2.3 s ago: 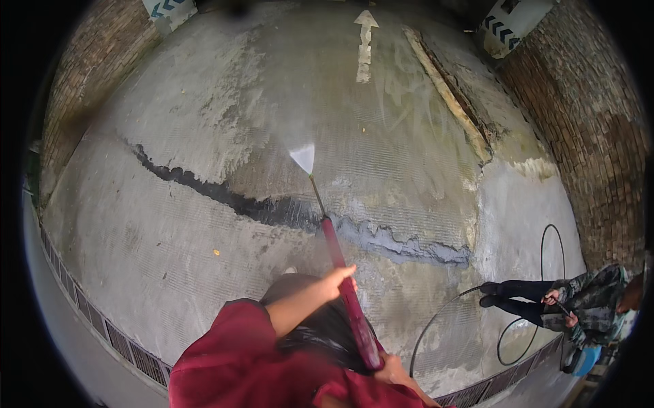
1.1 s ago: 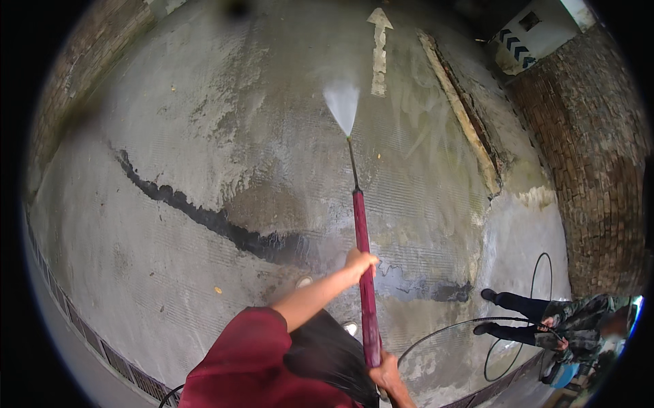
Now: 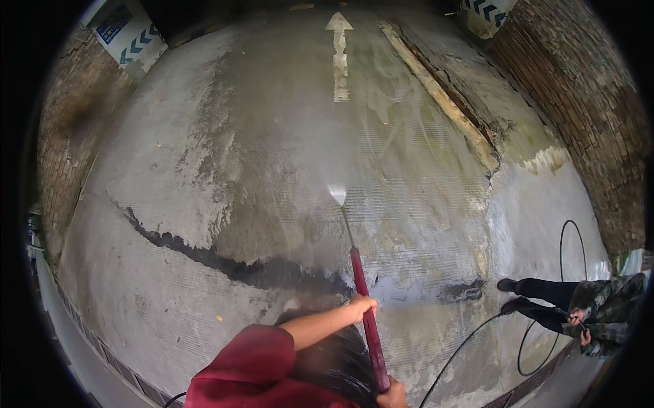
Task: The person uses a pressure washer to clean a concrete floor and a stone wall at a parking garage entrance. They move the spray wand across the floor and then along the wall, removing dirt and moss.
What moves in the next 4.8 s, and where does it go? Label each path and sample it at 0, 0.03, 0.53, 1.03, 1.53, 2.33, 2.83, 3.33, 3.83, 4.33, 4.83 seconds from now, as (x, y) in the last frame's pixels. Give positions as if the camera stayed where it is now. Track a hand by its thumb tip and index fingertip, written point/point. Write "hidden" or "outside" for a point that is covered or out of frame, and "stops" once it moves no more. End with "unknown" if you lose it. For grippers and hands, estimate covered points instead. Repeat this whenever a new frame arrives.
maroon pressure washer spray wand: (365, 303) (366, 293) (384, 322) (357, 200) (357, 177) (307, 86) (294, 115) (273, 84) (270, 59) (291, 48) (287, 32)
left hand: (378, 304)/(375, 303) (380, 293)/(376, 293) (398, 311)/(393, 314) (373, 197)/(369, 201) (372, 173)/(367, 179) (314, 86)/(316, 88) (303, 111)/(304, 115) (279, 85)/(280, 87) (277, 59)/(277, 61) (298, 50)/(298, 52) (293, 34)/(294, 36)
right hand: (377, 391)/(382, 383) (376, 383)/(381, 374) (390, 407)/(396, 400) (351, 295)/(359, 286) (367, 254)/(372, 245) (300, 122)/(304, 121) (293, 139)/(300, 140) (270, 96)/(274, 96) (257, 66)/(262, 67) (277, 53)/(282, 55) (282, 35)/(285, 37)

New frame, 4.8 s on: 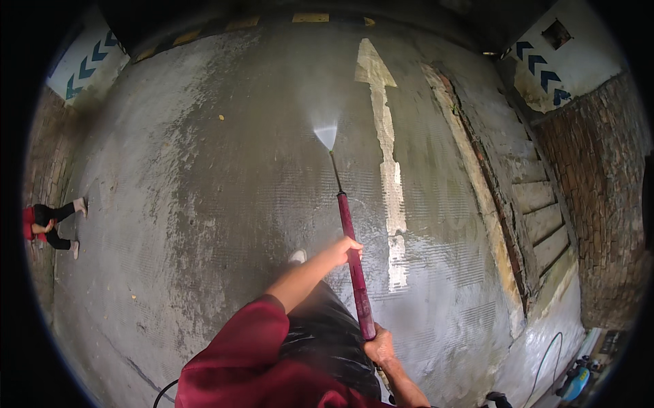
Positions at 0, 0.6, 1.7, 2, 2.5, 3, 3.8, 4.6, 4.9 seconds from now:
maroon pressure washer spray wand: (353, 255) (336, 147) (407, 107) (381, 145) (336, 158) (356, 98) (319, 46) (334, 33) (349, 26)
left hand: (362, 245)/(361, 245) (344, 147)/(342, 142) (260, 275)/(258, 275) (251, 308)/(253, 307) (234, 338)/(233, 335) (251, 362)/(250, 358) (193, 285)/(193, 282) (167, 200)/(169, 198) (178, 189)/(178, 187)
right hand: (365, 338)/(367, 327) (338, 218)/(342, 213) (409, 147)/(411, 149) (406, 209)/(408, 207) (369, 211)/(373, 212) (370, 149)/(370, 150) (327, 76)/(326, 76) (335, 58)/(336, 58) (349, 46)/(350, 48)

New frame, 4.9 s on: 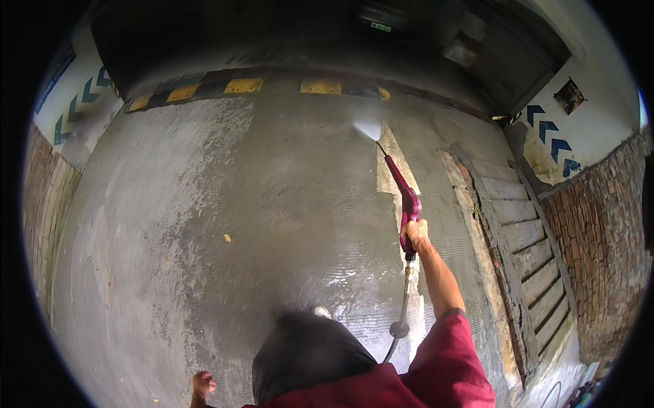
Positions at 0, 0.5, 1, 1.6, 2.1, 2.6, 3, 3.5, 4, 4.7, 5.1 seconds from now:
maroon pressure washer spray wand: (405, 191) (433, 201) (442, 226) (421, 247) (437, 219) (363, 194) (286, 205) (186, 263) (131, 312) hidden hidden
left hand: (212, 380)/(209, 374) (208, 362)/(207, 358) (211, 352)/(210, 348) (220, 377)/(217, 372) (215, 359)/(214, 354) (221, 394)/(218, 390) outside outside outside outside unknown
right hand: (405, 230)/(405, 232) (428, 241)/(432, 240) (430, 265)/(431, 266) (416, 287)/(415, 289) (428, 256)/(429, 256) (372, 235)/(375, 234) (307, 255)/(309, 255) (207, 305)/(207, 305) (142, 329)/(144, 331) unknown

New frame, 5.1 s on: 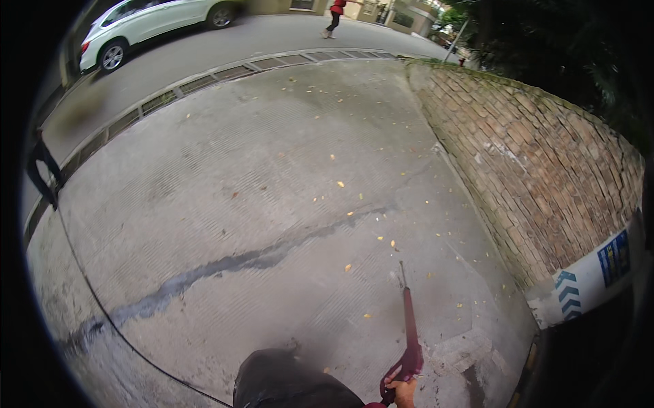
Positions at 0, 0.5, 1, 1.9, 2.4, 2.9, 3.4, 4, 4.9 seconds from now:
maroon pressure washer spray wand: (412, 337) (360, 204) (351, 145) (395, 72) (409, 51) (397, 36) (397, 29) (405, 30) (409, 32)
left hand: outside/(216, 403) (213, 239)/(214, 236) (292, 128)/(293, 132) (388, 68)/(391, 73) (398, 43)/(405, 49) (393, 32)/(398, 36) (393, 27)/(395, 29) (403, 30)/(403, 31) (409, 33)/(409, 34)
right hand: (389, 385)/(394, 377) (343, 251)/(347, 243) (333, 162)/(336, 162) (363, 79)/(365, 81) (374, 55)/(377, 56) (371, 38)/(375, 40) (370, 31)/(374, 33) (383, 31)/(387, 32) (389, 33)/(393, 34)

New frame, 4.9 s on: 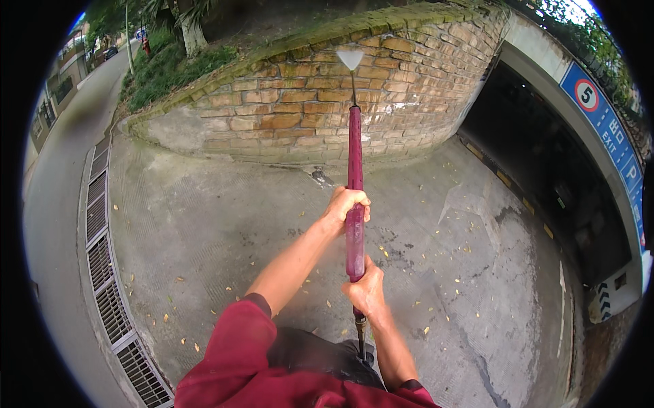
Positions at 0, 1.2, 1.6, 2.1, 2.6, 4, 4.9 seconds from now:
maroon pressure washer spray wand: (355, 194) (214, 110) (201, 85) (222, 60) (257, 41) (261, 48) (254, 44)
left hand: (365, 200)/(363, 198) (215, 113)/(229, 106) (202, 88)/(215, 85) (224, 61)/(234, 60) (264, 38)/(266, 39) (266, 47)/(267, 50) (259, 43)/(260, 45)
right hand: (348, 282)/(352, 266) (189, 186)/(200, 175) (169, 141)/(182, 133) (190, 106)/(201, 101) (231, 75)/(243, 70) (233, 76)/(244, 72) (227, 71)/(237, 68)

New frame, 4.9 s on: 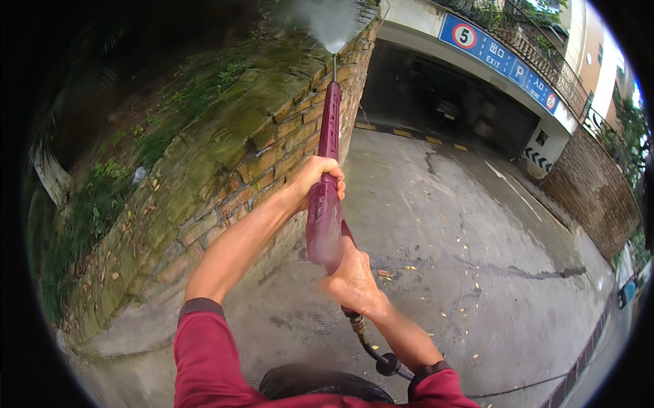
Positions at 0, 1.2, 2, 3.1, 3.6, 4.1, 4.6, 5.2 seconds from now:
maroon pressure washer spray wand: (327, 178) (337, 116) (345, 93) (341, 108) (352, 124) (356, 134) (382, 121) (394, 114)
left hand: (338, 171)/(339, 176) (344, 104)/(342, 107) (355, 82)/(352, 84) (352, 101)/(351, 102) (363, 114)/(360, 116) (365, 129)/(362, 129) (389, 115)/(386, 116) (400, 109)/(397, 110)
right hand: (329, 273)/(336, 252) (354, 174)/(353, 161) (340, 140)/(347, 127) (332, 172)/(341, 160) (346, 187)/(351, 173) (343, 198)/(352, 184) (379, 170)/(382, 160) (392, 160)/(395, 150)

